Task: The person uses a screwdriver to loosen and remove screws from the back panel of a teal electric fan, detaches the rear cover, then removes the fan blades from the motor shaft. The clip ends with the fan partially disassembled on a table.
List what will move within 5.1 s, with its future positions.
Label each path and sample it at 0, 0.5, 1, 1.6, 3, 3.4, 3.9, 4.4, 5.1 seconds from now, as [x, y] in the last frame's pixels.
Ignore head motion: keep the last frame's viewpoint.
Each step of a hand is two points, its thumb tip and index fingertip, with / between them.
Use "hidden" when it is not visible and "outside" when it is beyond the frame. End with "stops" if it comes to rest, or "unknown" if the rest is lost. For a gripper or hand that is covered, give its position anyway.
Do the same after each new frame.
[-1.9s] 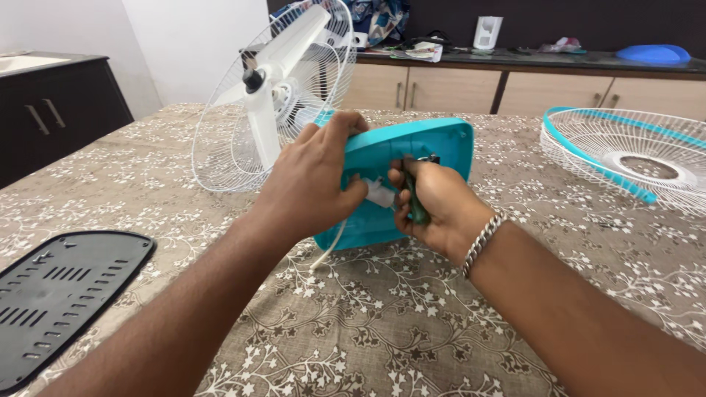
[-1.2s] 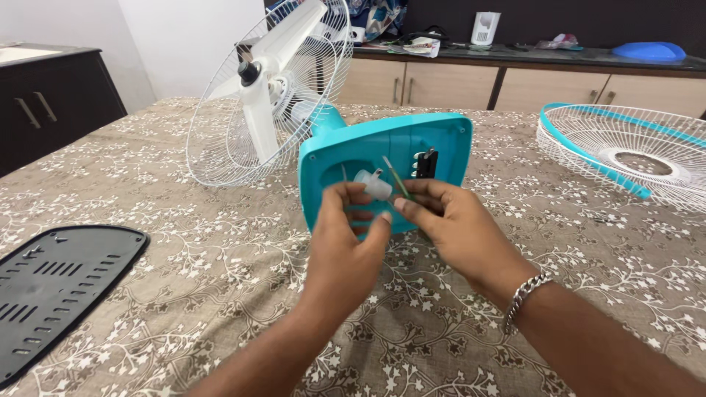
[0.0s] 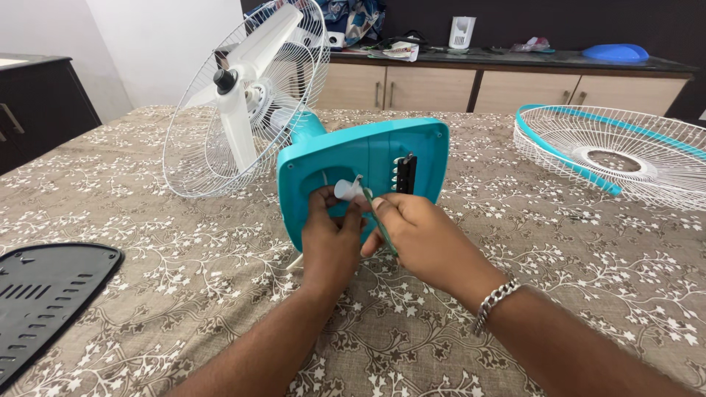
green-handled screwdriver: [379, 223] [382, 221] [379, 214] [371, 190] [392, 218] [394, 218] [396, 219] [407, 219] [399, 226]
left hand: [358, 203]/[343, 192] [358, 202]/[345, 192] [358, 202]/[329, 193] [374, 126]/[352, 114] [377, 132]/[357, 127] [377, 131]/[356, 126] [381, 130]/[359, 124] [380, 131]/[360, 126] [368, 125]/[355, 122]
right hand: [379, 202]/[365, 222] [381, 199]/[366, 220] [381, 196]/[368, 214] [377, 196]/[372, 216] [378, 190]/[371, 203] [371, 186]/[372, 196] [373, 176]/[369, 191] [368, 177]/[356, 192] [378, 180]/[379, 193]

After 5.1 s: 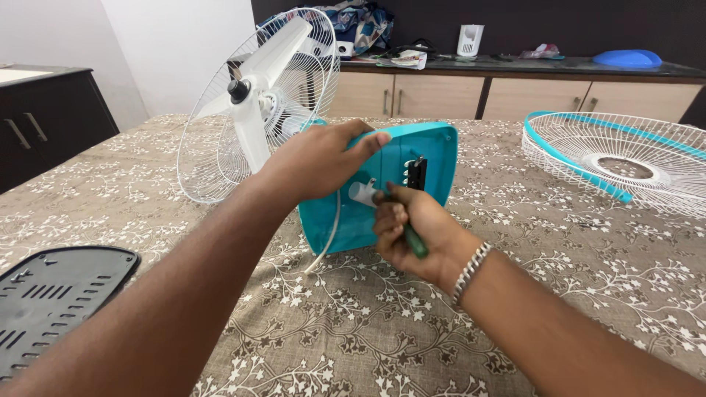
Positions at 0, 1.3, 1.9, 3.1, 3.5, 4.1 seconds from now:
green-handled screwdriver: [407, 229] hidden hidden [543, 251] stops
left hand: [378, 131]/[365, 129] [337, 134]/[362, 149] [343, 134]/[367, 152] unknown
right hand: [387, 184]/[388, 197] [437, 184]/[436, 153] [439, 187]/[443, 158] [510, 260]/[505, 239] [423, 276]/[415, 262] [396, 304]/[379, 287]

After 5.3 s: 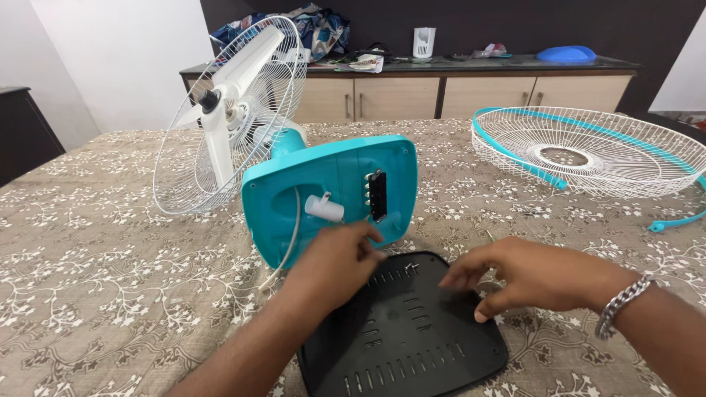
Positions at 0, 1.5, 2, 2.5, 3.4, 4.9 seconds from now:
bunch of small screws: [410, 268] [409, 275] [407, 267] [433, 249] [455, 241] hidden
left hand: [379, 258]/[378, 245] [407, 267]/[401, 265] [389, 269]/[398, 269] [429, 233]/[430, 229] [407, 279]/[404, 278] [401, 254]/[404, 243]
right hand: [471, 320]/[445, 286] [443, 270]/[431, 256] [403, 296]/[408, 275] [444, 229]/[418, 236] [449, 248]/[451, 241] [473, 234]/[474, 232]

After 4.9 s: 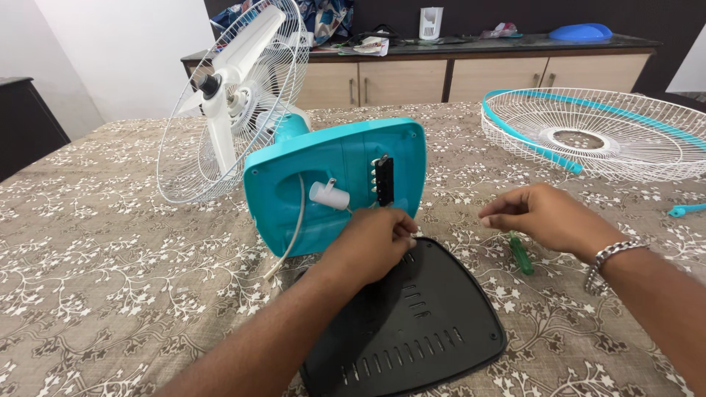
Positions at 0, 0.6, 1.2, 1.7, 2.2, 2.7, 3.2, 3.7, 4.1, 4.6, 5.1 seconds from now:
black slotted cover plate: [399, 322] [399, 322] [399, 322] [404, 329] [405, 334] [404, 336] [315, 311] outside outside stops
left hand: [410, 243]/[412, 231] [431, 252]/[420, 241] [410, 250]/[410, 234] [435, 289]/[405, 239] [434, 296]/[399, 255] [422, 316]/[390, 244] [334, 249]/[322, 213] [34, 267]/[32, 264] [51, 257]/[7, 257] [271, 306]/[279, 288] [437, 256]/[426, 248]
right hand: [485, 222]/[485, 220] [491, 234]/[487, 231] [492, 243]/[483, 240] [478, 240]/[475, 230] [483, 242]/[472, 228] [475, 243]/[463, 239] [474, 242]/[468, 238] [473, 242]/[462, 234] [465, 242]/[463, 236] [464, 246]/[465, 243] [483, 249]/[482, 250]

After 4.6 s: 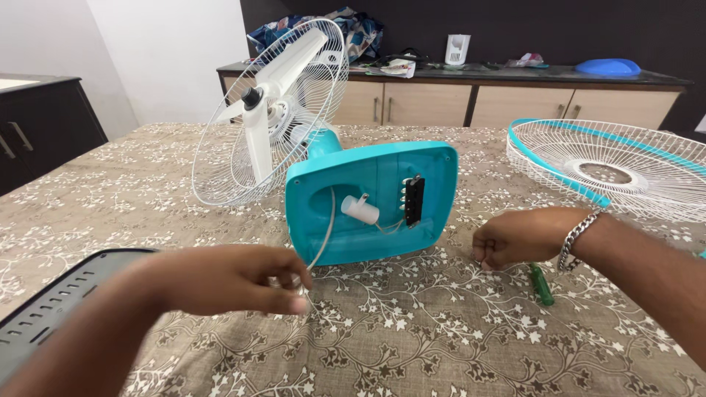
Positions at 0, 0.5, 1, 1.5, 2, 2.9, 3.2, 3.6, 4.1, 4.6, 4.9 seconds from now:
bunch of small screws: hidden hidden hidden hidden [460, 240] hidden hidden [155, 266] [161, 269] stops
left hand: [305, 305]/[309, 290] [462, 272]/[451, 264] [480, 264]/[475, 256] [468, 281]/[468, 253] [443, 232]/[458, 233] [198, 253]/[201, 272] [157, 263]/[148, 273] [159, 245]/[161, 265] [164, 275]/[157, 248] [168, 269]/[164, 255] [169, 304]/[140, 295]
right hand: [489, 265]/[490, 262] [508, 269]/[507, 271] [522, 280]/[517, 275] [518, 284]/[518, 273] [469, 248]/[470, 247] [387, 264]/[406, 272] [385, 274]/[401, 279] [385, 281]/[398, 282] [390, 280]/[403, 279] [392, 269]/[406, 269] [439, 178]/[472, 168]

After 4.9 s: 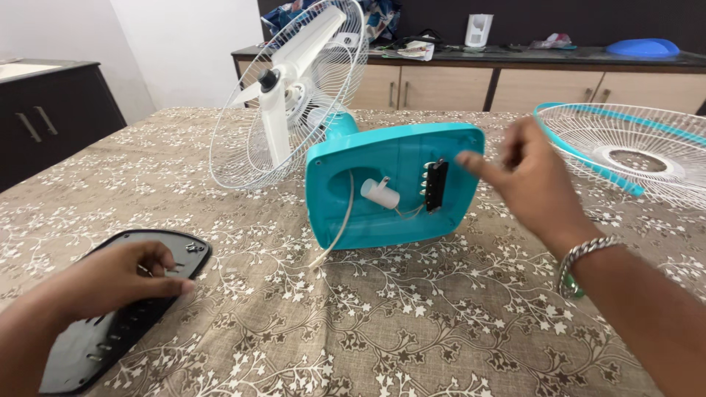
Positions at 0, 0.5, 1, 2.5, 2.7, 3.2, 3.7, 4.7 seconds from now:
teal and white table fan: [349, 144] [349, 145] [349, 128] [392, 142] [397, 146] [404, 150] [411, 141] [435, 144]
left hand: [190, 285]/[161, 276] [150, 285]/[137, 279] [224, 165]/[236, 203] [368, 218]/[390, 232] [348, 214]/[359, 228] [187, 128]/[178, 143] [189, 131]/[213, 148] [249, 134]/[218, 94]
right hand: [463, 166]/[498, 156] [456, 162]/[446, 172] [481, 130]/[461, 151] [550, 101]/[548, 106] [569, 114]/[582, 107] [469, 214]/[547, 164] [530, 163]/[534, 160] [527, 120]/[544, 114]

